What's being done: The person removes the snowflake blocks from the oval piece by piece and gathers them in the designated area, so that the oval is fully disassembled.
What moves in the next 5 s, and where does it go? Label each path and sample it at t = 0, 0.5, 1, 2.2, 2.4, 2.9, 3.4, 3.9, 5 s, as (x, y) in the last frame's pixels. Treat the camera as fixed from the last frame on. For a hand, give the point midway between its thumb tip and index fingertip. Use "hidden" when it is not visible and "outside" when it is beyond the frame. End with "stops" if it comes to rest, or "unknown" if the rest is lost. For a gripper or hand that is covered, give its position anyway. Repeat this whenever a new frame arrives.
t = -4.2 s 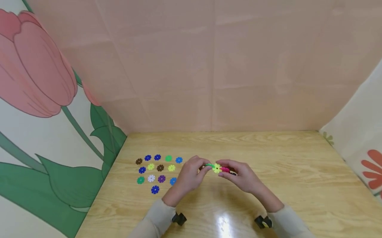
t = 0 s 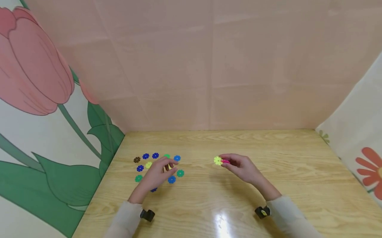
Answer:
yellow snowflake block: (218, 161) (216, 162) (214, 164) (212, 166) (212, 165) (212, 164) (213, 163) (211, 163) (184, 164)
left hand: (185, 168) (202, 165) (213, 162) (221, 166) (220, 167) (220, 166) (222, 161) (220, 163) (193, 164)

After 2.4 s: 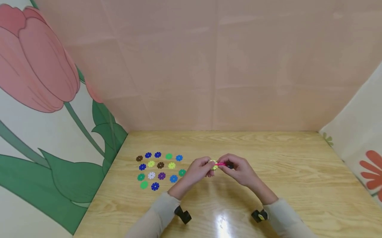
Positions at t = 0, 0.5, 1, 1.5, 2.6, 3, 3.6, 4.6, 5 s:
yellow snowflake block: (214, 165) (213, 163) (214, 163) (213, 163) (186, 163) stops
left hand: (221, 167) (221, 167) (224, 161) (222, 163) (195, 163) (195, 163) (204, 160) (223, 166) (222, 165)

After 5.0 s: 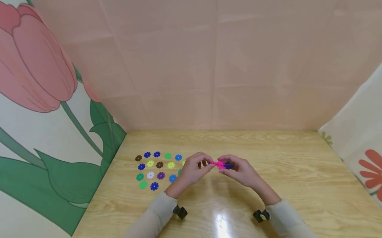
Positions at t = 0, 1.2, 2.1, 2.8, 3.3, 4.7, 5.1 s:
pink snowflake block: (214, 163) (213, 162) (214, 162) (215, 163) (216, 163) (165, 163) (148, 164)
pink snowflake block: (221, 165) (220, 165) (221, 164) (222, 165) (223, 164) (229, 168) (229, 168)
dark blue snowflake block: (228, 166) (228, 166) (229, 165) (229, 165) (231, 165) (236, 168) (237, 169)
left hand: (221, 165) (223, 165) (224, 165) (225, 164) (226, 165) (173, 162) (156, 163)
right hand: (227, 166) (228, 167) (229, 166) (230, 166) (231, 166) (236, 169) (237, 169)

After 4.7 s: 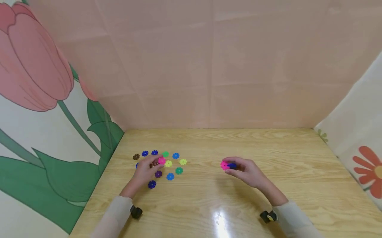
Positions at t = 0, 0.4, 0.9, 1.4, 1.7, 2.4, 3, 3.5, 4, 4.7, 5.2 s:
pink snowflake block: (162, 161) (146, 162) (135, 164) (130, 166) stops
pink snowflake block: (225, 165) (226, 166) (225, 165) (225, 164) (226, 164) (221, 164) (218, 164) (216, 164) (214, 163) stops
dark blue snowflake block: (232, 165) (233, 166) (233, 165) (233, 165) (233, 164) (228, 162) (226, 163) (224, 162) (222, 162) (222, 162) (219, 161)
left hand: (170, 161) (154, 162) (142, 163) (139, 165) (137, 166) (150, 157) (193, 156) (211, 162) (219, 161) (224, 164) (221, 162)

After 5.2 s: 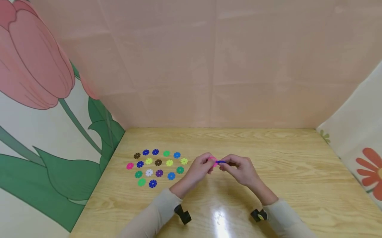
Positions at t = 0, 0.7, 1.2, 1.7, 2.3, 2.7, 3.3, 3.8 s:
pink snowflake block: (213, 162) (196, 162) (173, 163) (155, 167) (140, 172) (129, 177) (127, 180) (128, 181)
dark blue snowflake block: (220, 161) (221, 157) (212, 152) (202, 152) (196, 150) (192, 153) (189, 154) (187, 154)
left hand: (222, 162) (205, 161) (181, 161) (162, 165) (146, 170) (135, 175) stops
right hand: (228, 164) (228, 158) (220, 152) (210, 151) (204, 150) (199, 151) (196, 153) (195, 152)

